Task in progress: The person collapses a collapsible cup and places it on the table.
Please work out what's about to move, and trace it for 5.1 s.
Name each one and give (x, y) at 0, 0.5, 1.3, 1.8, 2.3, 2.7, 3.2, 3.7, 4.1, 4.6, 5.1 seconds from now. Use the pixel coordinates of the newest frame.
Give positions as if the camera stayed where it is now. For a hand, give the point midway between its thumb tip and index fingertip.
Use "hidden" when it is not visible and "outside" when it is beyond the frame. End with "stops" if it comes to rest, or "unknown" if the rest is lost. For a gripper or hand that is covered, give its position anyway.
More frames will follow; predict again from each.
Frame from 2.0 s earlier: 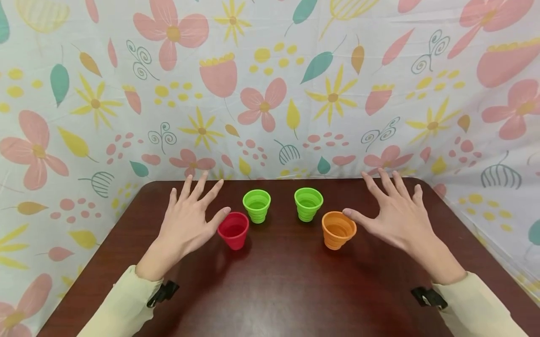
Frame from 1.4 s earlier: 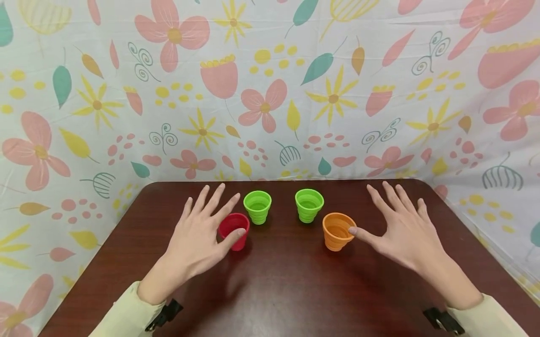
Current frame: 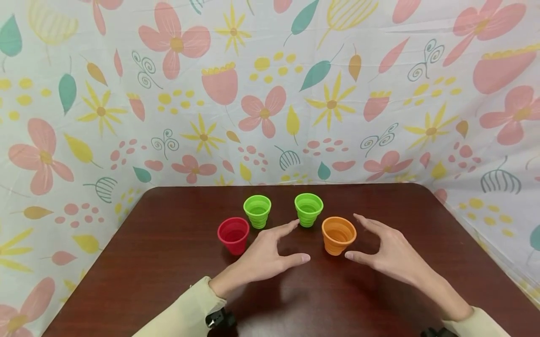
orange collapsible cup: (337, 235) (337, 235) (338, 235) (333, 239) (331, 240) (329, 241) (328, 241) (323, 239) (316, 238) (308, 238) (297, 236)
left hand: (313, 237) (323, 236) (339, 236) (337, 235) (333, 236) (332, 236) (331, 235) (326, 232) (319, 231) (310, 230) (299, 229)
right hand: (358, 233) (356, 233) (352, 233) (348, 237) (346, 238) (344, 239) (343, 238) (338, 236) (331, 235) (322, 234) (312, 231)

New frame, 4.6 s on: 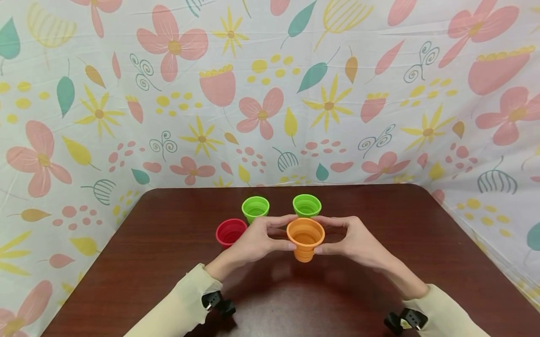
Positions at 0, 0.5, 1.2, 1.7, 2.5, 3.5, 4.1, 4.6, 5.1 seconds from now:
orange collapsible cup: (305, 239) (295, 237) (286, 235) (287, 241) stops
left hand: (308, 231) (297, 230) (287, 228) (288, 228) (289, 228) (288, 229) (290, 230) stops
right hand: (319, 234) (310, 232) (301, 230) stops

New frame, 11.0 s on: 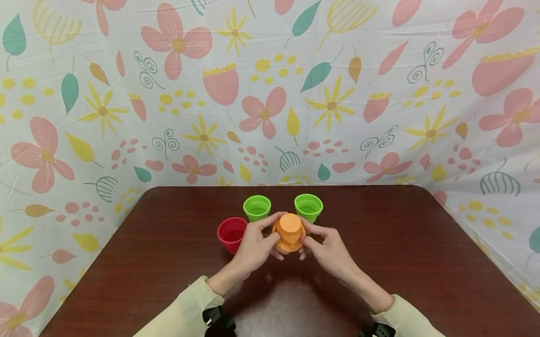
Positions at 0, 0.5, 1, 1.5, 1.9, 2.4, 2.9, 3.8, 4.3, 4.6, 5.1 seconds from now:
orange collapsible cup: (289, 234) (289, 235) (290, 236) (290, 236) (290, 236) (289, 239) (288, 240) (291, 240) (292, 243) (292, 245) (291, 240)
left hand: (293, 224) (293, 225) (294, 225) (293, 226) (290, 225) (291, 226) (293, 226) (295, 227) (298, 233) (299, 235) (295, 230)

